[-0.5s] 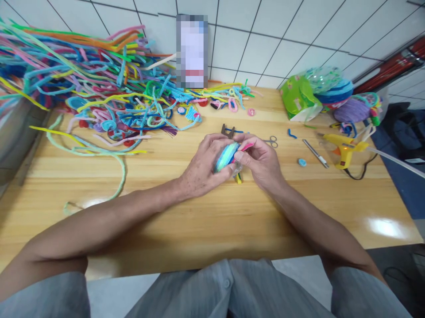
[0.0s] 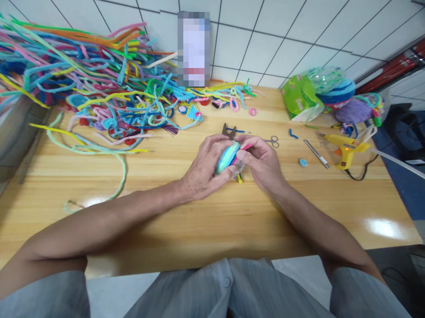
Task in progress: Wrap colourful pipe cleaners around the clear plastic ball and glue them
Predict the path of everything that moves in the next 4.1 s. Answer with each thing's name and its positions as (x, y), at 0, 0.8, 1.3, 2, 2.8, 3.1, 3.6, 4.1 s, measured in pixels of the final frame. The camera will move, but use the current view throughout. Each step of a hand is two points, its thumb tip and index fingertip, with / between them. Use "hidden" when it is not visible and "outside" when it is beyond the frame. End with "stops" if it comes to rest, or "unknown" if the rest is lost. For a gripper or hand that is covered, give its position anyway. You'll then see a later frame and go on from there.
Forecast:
pink pipe cleaner: (240, 155) (240, 153) (236, 160) (235, 160) (233, 161) (233, 162) (229, 168) (227, 170)
left hand: (233, 169)/(238, 147) (235, 167)/(235, 145) (235, 168)/(234, 147) (237, 168)/(232, 145) (236, 167)/(234, 146) (234, 166)/(234, 144) (232, 162)/(234, 146) (232, 162)/(231, 141)
right hand: (234, 153)/(240, 151) (233, 156)/(239, 153) (236, 152)/(240, 151) (236, 155)/(240, 154) (234, 155)/(237, 144) stops

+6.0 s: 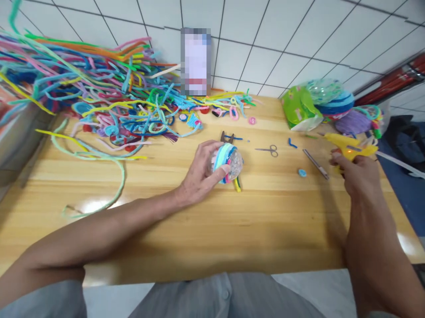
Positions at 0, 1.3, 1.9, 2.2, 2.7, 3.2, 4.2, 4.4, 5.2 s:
yellow hot glue gun: (349, 148) (267, 178) (264, 178) (265, 181) stops
right hand: (329, 150)/(332, 152) (269, 180)/(257, 167) (267, 177)/(255, 169) (267, 180)/(256, 172) (265, 180)/(256, 168) (268, 176)/(257, 173) (267, 173)/(260, 174) stops

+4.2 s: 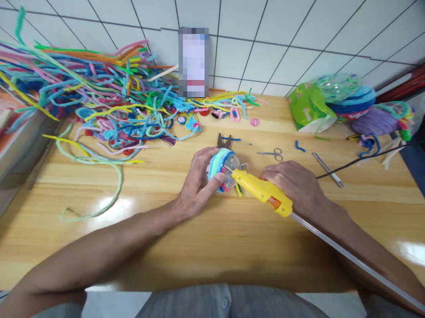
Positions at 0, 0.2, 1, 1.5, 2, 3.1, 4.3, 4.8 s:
pink pipe cleaner: (223, 171) (223, 171) (223, 172) (223, 173) (223, 172) (223, 173) (220, 180) (220, 181)
yellow hot glue gun: (264, 192) (263, 191) (264, 191) (265, 194) (265, 193) (267, 191) (353, 155) (355, 160)
right hand: (266, 181)/(259, 181) (266, 180)/(259, 181) (265, 183)/(259, 183) (266, 184)/(259, 187) (264, 186)/(259, 185) (267, 184)/(258, 185) (340, 162)/(344, 167) (294, 171)/(290, 166)

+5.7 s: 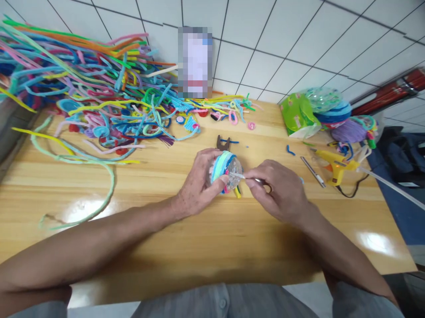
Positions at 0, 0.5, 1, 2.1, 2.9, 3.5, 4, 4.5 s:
left hand: (226, 178)/(226, 155) (226, 179)/(226, 155) (226, 179)/(226, 155) (226, 178)/(226, 155) (226, 179)/(226, 155) (231, 186)/(226, 154) (232, 189)/(226, 155) (225, 180)/(225, 155)

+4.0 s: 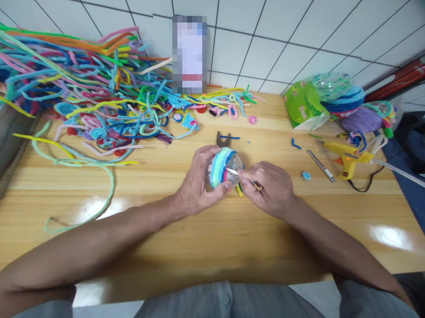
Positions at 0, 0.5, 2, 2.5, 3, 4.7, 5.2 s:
clear plastic ball wrapped in pipe cleaners: (226, 168) (226, 168) (225, 171) (224, 172) (224, 172) (221, 161) (219, 155)
pink pipe cleaner: (226, 174) (225, 174) (223, 181) (223, 184) (224, 183) (222, 163) (220, 158)
small metal scissors: (244, 177) (244, 178) (269, 145) (274, 156) stops
left hand: (232, 187)/(225, 152) (225, 179)/(223, 152) (225, 173)/(220, 153) (225, 172)/(220, 153) (225, 172)/(220, 153) (212, 132)/(212, 138) (211, 131)/(207, 135)
right hand: (244, 175)/(238, 179) (243, 175)/(237, 180) (269, 146)/(266, 146) (227, 192)/(232, 165) (226, 190)/(231, 164) (231, 182)/(237, 144) (225, 178)/(239, 132)

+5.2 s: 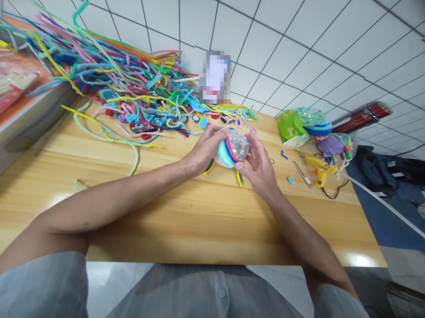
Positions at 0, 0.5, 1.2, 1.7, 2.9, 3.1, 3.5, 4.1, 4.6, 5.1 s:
clear plastic ball wrapped in pipe cleaners: (232, 148) (233, 149) (235, 159) stops
pink pipe cleaner: (231, 151) (231, 155) (235, 167) (233, 170) hidden hidden hidden hidden hidden (234, 165)
left hand: (229, 129)/(224, 133) (230, 135)/(226, 132) (236, 163)/(233, 146) (234, 168)/(233, 150) (234, 171)/(236, 150) (233, 171)/(235, 150) (234, 171)/(237, 150) (233, 171)/(241, 151) (234, 170)/(245, 155) (234, 170)/(243, 155)
right hand: (237, 163)/(247, 134) (234, 174)/(237, 175) (306, 170)/(306, 176) (225, 178)/(239, 146) (229, 175)/(241, 146) (228, 174)/(241, 146) (229, 175)/(243, 151) (229, 174)/(232, 157) (231, 175)/(237, 157) (231, 174)/(238, 158)

